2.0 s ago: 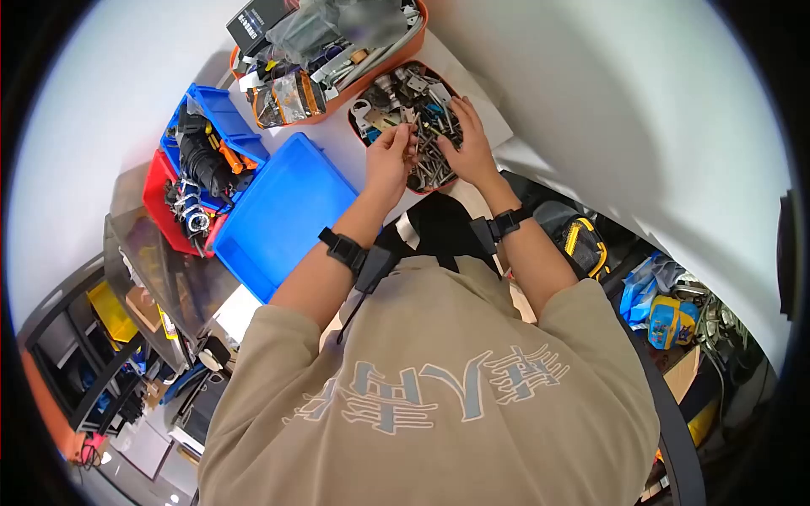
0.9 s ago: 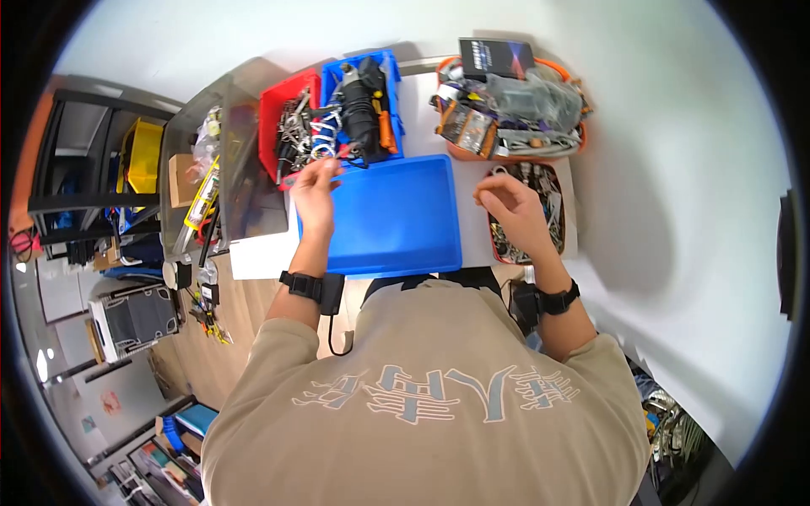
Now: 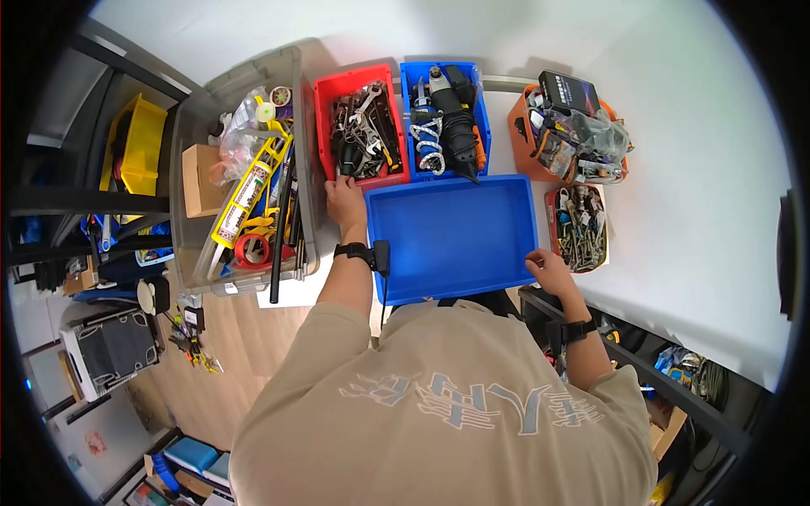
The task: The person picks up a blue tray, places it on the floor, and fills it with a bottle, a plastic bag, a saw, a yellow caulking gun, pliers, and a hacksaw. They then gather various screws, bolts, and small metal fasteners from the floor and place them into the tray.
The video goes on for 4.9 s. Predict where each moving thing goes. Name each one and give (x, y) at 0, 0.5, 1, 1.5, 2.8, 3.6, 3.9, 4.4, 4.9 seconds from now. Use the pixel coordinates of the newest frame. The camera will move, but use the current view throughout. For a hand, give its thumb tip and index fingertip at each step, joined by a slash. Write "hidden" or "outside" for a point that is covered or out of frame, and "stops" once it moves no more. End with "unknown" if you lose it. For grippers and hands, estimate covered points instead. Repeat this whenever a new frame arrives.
large blue plastic tray: (452, 238) (455, 237) (458, 248) (380, 340) (217, 411) (222, 377) (238, 363) (246, 357) (246, 357)
left hand: (351, 179)/(346, 180) (388, 209)/(380, 196) (391, 303)/(379, 295) (350, 411)/(334, 397) (230, 453)/(236, 450) (230, 406)/(231, 406) (243, 393)/(242, 389) (248, 385)/(248, 382) (245, 419)/(245, 420)
right hand: (527, 263)/(530, 258) (530, 243)/(538, 236) (534, 247)/(536, 236) (457, 309)/(454, 297) (193, 376)/(198, 370) (171, 317)/(171, 310) (189, 325)/(185, 327) (198, 325)/(199, 323) (192, 324)/(194, 327)

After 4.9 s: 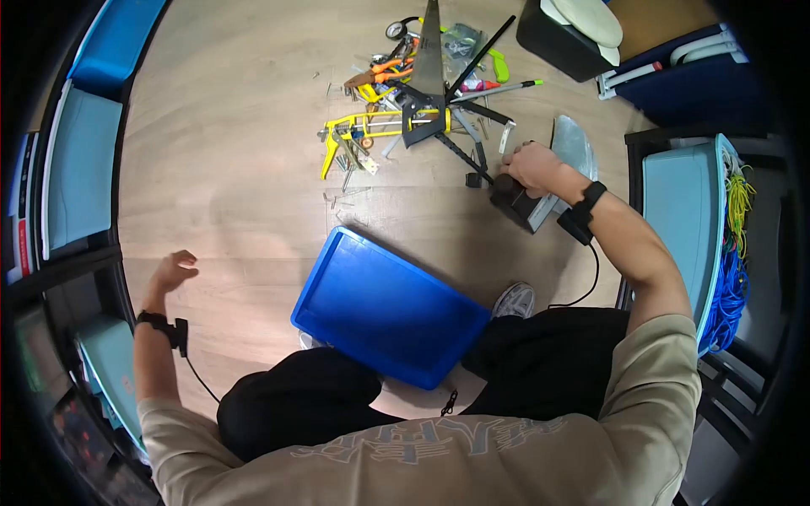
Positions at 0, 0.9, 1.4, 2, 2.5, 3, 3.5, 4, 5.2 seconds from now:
dark bottle with white label: (526, 197) (408, 333) (406, 318) stops
small black mallet: (464, 157) (464, 157) (465, 163) (442, 244) (407, 292) (398, 274) stops
small shiny metal plate: hidden (535, 169) (535, 169) (535, 169) (535, 169) (534, 169) (521, 193) (503, 223) hidden
tied translucent plastic bag: (573, 149) (573, 149) (573, 149) (573, 149) (573, 149) (573, 149) (573, 149) (573, 149) (477, 237)
bunch of thin hex keys: (346, 197) (346, 197) (346, 197) (346, 197) (346, 197) (345, 214) (347, 217) (343, 218) (328, 210)
left hand: (195, 273)/(192, 260) (264, 241)/(260, 234) (346, 234)/(343, 216) (323, 244)/(322, 240) (330, 223)/(346, 205) (326, 226)/(335, 217) (329, 220)/(330, 208) (324, 220)/(329, 204) (317, 223)/(315, 220)
right hand: (530, 184)/(513, 176) (420, 320)/(423, 311) (466, 175)/(490, 155) (446, 266)/(458, 257) (432, 309)/(440, 298) (534, 178)/(536, 158) (550, 184)/(551, 174) (516, 226)/(503, 220) (547, 262)/(539, 244)

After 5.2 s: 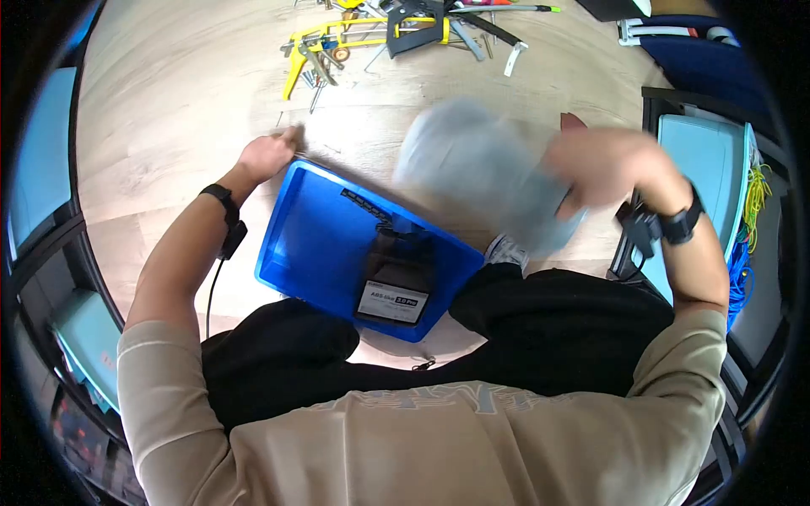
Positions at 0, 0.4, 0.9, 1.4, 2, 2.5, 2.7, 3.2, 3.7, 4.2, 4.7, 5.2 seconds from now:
large blue plastic tray: (366, 250) (366, 250) (366, 250) (366, 250) (366, 250) (348, 243) (348, 228) (343, 209) stops
tied translucent plastic bag: (478, 171) (403, 320) (393, 304) stops
triangular sanding pad: (572, 121) (572, 121) (564, 123) (449, 200) (363, 202) stops
bunch of thin hex keys: (294, 137) (271, 166) (322, 229) (322, 229) (322, 229) (322, 229) (322, 229) (322, 229) (322, 229) (322, 229) (322, 229) hidden
yellow caulking gun: hidden hidden hidden hidden hidden hidden hidden hidden outside outside (325, 178) (293, 211)
orange-handled pliers: outside outside outside outside outside outside outside outside outside (372, 45) (340, 247) (325, 209)
left hand: (280, 153)/(278, 150) (245, 184)/(247, 180) (319, 224)/(310, 224) (264, 131)/(261, 126) (312, 208)/(310, 201) (292, 186)/(286, 172) (310, 162)/(301, 149) (252, 111)/(217, 94) (248, 136)/(209, 104) (244, 140)/(208, 104) (228, 120)/(269, 123) (247, 185)/(229, 185)
right hand: (577, 217)/(567, 192) (422, 296)/(424, 290) (549, 128)/(572, 114) (461, 199)/(443, 189) (418, 6)/(460, 3) outside (365, 8)/outside (359, 7)/outside (364, 5)/outside (371, 49)/(333, 36) (342, 274)/(324, 285) (334, 126)/(344, 90)

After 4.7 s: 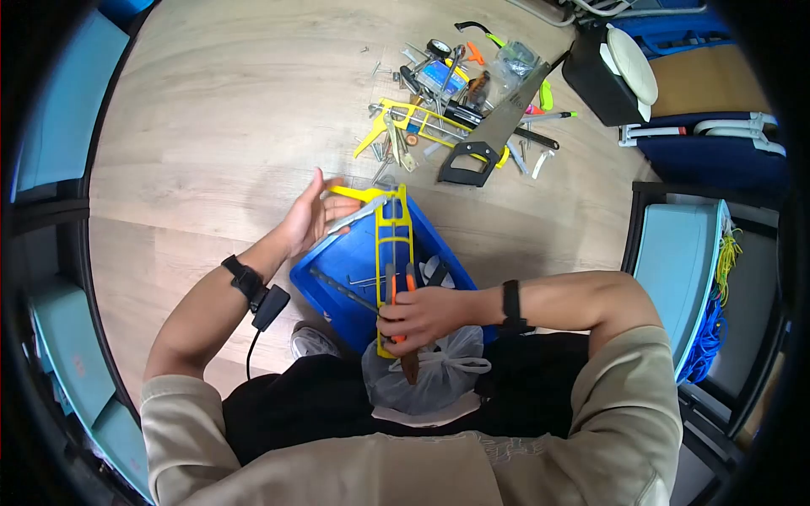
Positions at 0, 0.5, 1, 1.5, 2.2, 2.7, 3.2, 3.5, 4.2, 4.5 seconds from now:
yellow caulking gun: (391, 247) (344, 270) (346, 273) (342, 290) (330, 288) (325, 293) (317, 240) (339, 254) (336, 274) (336, 274)
yellow caulking gun: (424, 124) (424, 124) (424, 124) (424, 124) (424, 124) (419, 126) (420, 172) (362, 266) (375, 299) (375, 299)
orange-handled pliers: (402, 310) (381, 270) stops
hand saw with black handle: (496, 128) (496, 128) (498, 127) (533, 125) (517, 255) stops
small black mallet: hidden (325, 302) (325, 302) (325, 302) (325, 302) (325, 302) (325, 302) (325, 302) (270, 268) (260, 261)
left hand: (319, 168)/(347, 183) (315, 236)/(288, 230) (339, 249)/(332, 214) (335, 248)/(332, 236) (317, 190)/(299, 174) (320, 246)/(302, 241) (301, 202)/(271, 201) (303, 210)/(301, 223) (279, 289)/(261, 294) (259, 274)/(254, 262)
right hand: (404, 333)/(391, 341) (421, 204)/(434, 175) (484, 140)/(509, 144) (539, 126)/(541, 129) (537, 209)/(532, 197) (466, 152)/(469, 125) (478, 221)/(477, 206) (425, 299)/(422, 281) (394, 148)/(433, 127) (368, 158)/(392, 127)

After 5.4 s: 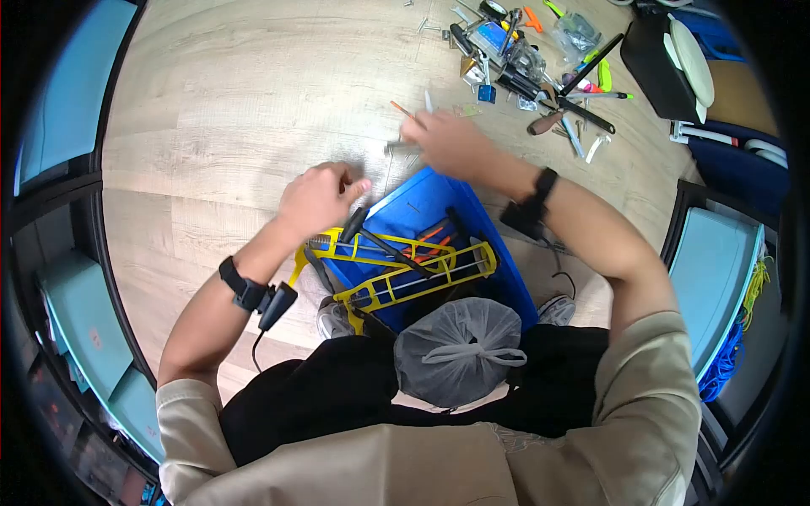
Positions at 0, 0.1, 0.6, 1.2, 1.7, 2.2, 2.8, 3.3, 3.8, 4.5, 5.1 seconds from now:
small black mallet: (377, 237) (342, 158) (342, 158) (342, 158) (342, 158) (342, 158) (342, 158) (342, 158) (351, 176) (410, 151) (395, 163)
handful of screws and bolts: (420, 128) (423, 190) (438, 226) (444, 227) (444, 227) (444, 227) (444, 227) hidden hidden hidden hidden
black adjustable wrench and wooden-handled tool: (570, 109) (570, 109) (570, 109) (561, 113) (551, 119) (542, 118) (489, 181) (423, 235) (438, 229) stops
long brass-colored bolt: hidden hidden hidden hidden hidden hidden (643, 174) (643, 174) (619, 133) (601, 185) (589, 190)
small white strip: (596, 148) (596, 148) (596, 148) (596, 148) (596, 148) (596, 148) (596, 148) (596, 148) (596, 148) (596, 148) (563, 214)
left hand: (368, 192)/(342, 190) (362, 178)/(342, 171) (423, 159)/(409, 114) (408, 150)/(410, 142) (401, 150)/(400, 143) (396, 153)/(394, 151) (390, 145)/(384, 143) (418, 217)/(414, 214) (379, 169)/(343, 144) (415, 158)/(424, 139) (394, 175)/(407, 152)
right hand: (420, 142)/(409, 134) (432, 198)/(417, 190) (468, 247)/(450, 242) (557, 138)/(575, 96) (556, 135)/(562, 114) (552, 143)/(561, 130) (513, 207)/(512, 184) (455, 256)/(449, 239) (617, 152)/(609, 130) (588, 177)/(592, 168) (554, 205)/(570, 178)

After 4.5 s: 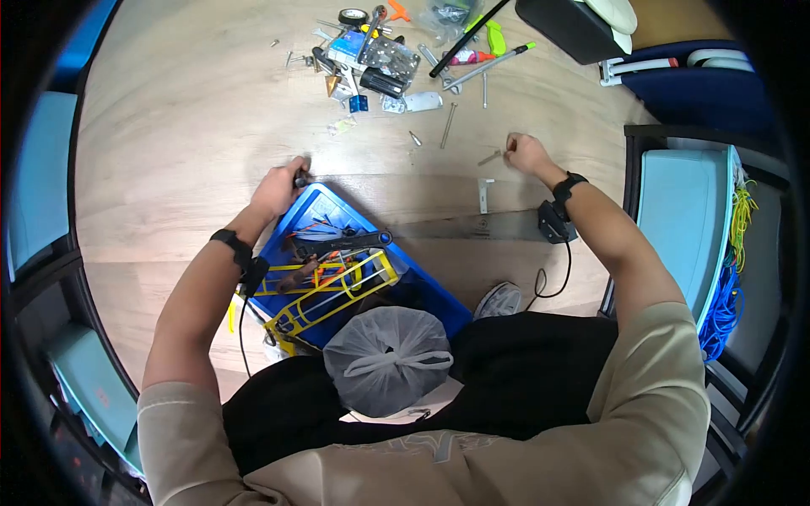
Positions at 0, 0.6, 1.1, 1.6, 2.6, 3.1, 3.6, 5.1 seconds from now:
small black mallet: (301, 181) (291, 196) (275, 163) (313, 221) (307, 235) (307, 235) hidden hidden
long brass-colored bolt: (491, 158) (445, 172) hidden hidden hidden hidden hidden hidden
small white strip: (483, 195) (475, 199) (415, 214) (339, 217) (339, 217) (339, 217) hidden hidden
clear plastic box of small parts: (391, 59) (391, 59) (391, 59) (391, 59) (377, 51) (367, 59) (313, 213) (330, 242)
left hand: (302, 188)/(304, 168) (285, 209)/(289, 185) (296, 173)/(310, 161) (291, 230)/(301, 202) (280, 173)/(235, 134) (280, 168)/(228, 138) (279, 169)/(231, 131) (321, 144)/(334, 131)
right hand: (499, 152)/(505, 141) (455, 193)/(470, 160) (401, 231)/(391, 209) (389, 152)/(392, 127) (336, 84)/(330, 34) (349, 78)/(340, 37) (320, 225)/(255, 196) (402, 119)/(408, 90)

